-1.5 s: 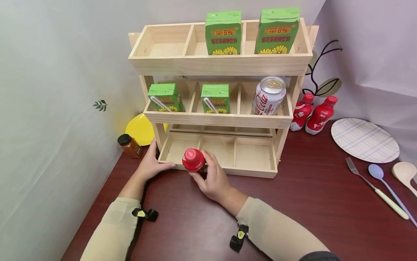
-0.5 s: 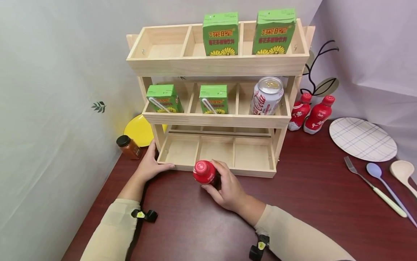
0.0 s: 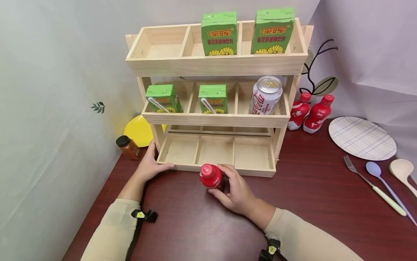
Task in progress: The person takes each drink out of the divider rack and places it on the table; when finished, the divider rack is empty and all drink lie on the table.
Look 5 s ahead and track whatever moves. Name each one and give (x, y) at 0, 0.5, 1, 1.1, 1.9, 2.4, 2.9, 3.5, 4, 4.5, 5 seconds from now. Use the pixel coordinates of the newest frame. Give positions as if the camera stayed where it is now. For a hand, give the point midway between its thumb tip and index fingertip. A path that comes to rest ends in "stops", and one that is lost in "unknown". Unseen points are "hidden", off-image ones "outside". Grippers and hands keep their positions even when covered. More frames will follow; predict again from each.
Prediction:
red plastic drink bottle: (212, 177) (214, 182) (218, 186) (220, 187) (237, 185) (239, 185) (263, 177) (286, 175) (295, 165) (298, 156) (300, 144)
right hand: (211, 179) (213, 183) (217, 188) (219, 189) (237, 188) (239, 187) (263, 181) (288, 178) (296, 168) (300, 159) (301, 146)

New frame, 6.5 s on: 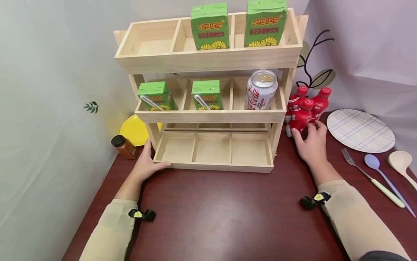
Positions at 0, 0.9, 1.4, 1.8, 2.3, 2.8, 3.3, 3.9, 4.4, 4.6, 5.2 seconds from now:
red plastic drink bottle: (300, 118) (300, 112) (297, 112) (295, 113) (292, 113) stops
right hand: (300, 126) (300, 121) (300, 121) (300, 123) (300, 124) (303, 122) (319, 103) (307, 93) (278, 89) (267, 92) (263, 92)

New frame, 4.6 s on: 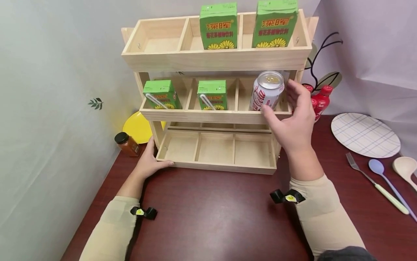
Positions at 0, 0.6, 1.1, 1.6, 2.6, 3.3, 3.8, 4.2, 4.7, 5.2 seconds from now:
silver Coca-Cola can: (267, 92) (268, 92) (270, 92) (274, 94) (295, 92) (318, 85) (340, 83) (347, 87) (346, 94) (338, 103)
right hand: (275, 93) (270, 94) (272, 94) (272, 95) (298, 93) (324, 81) (348, 79) (354, 79) (355, 85) (345, 92)

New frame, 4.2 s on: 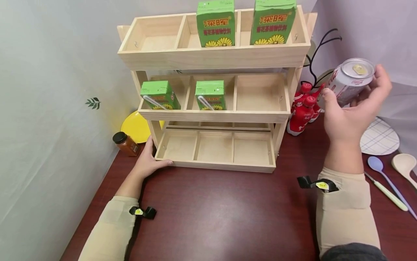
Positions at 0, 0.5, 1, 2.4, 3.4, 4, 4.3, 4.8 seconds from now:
silver Coca-Cola can: (346, 84) (345, 92) (337, 101) (326, 116) (323, 119) stops
right hand: (353, 76) (354, 82) (344, 89) (332, 106) (327, 107) (328, 106) (331, 99) (329, 84)

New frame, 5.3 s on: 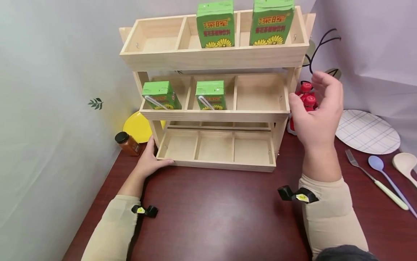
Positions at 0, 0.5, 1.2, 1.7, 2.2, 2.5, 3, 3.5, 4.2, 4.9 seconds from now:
green tea carton with straw: (211, 96) (211, 96) (211, 96) (211, 97) (212, 98) (212, 99) (216, 100) (219, 99) (227, 96) (260, 96)
right hand: (304, 81) (248, 90) (209, 103) (214, 102) (216, 101) (218, 102) (223, 103) (227, 102) (235, 99) (276, 96)

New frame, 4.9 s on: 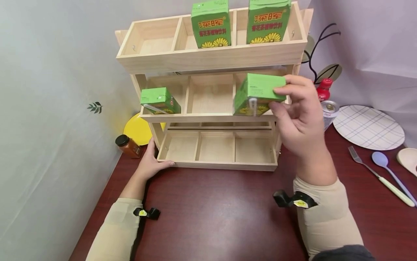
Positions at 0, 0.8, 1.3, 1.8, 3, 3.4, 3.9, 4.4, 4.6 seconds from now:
green tea carton with straw: (259, 95) (318, 103) (325, 108) (316, 125) (306, 142) (307, 143) (305, 143) stops
right hand: (274, 95) (342, 104) (342, 106) (326, 120) (313, 137) (316, 139) (314, 139) (313, 128) (322, 118)

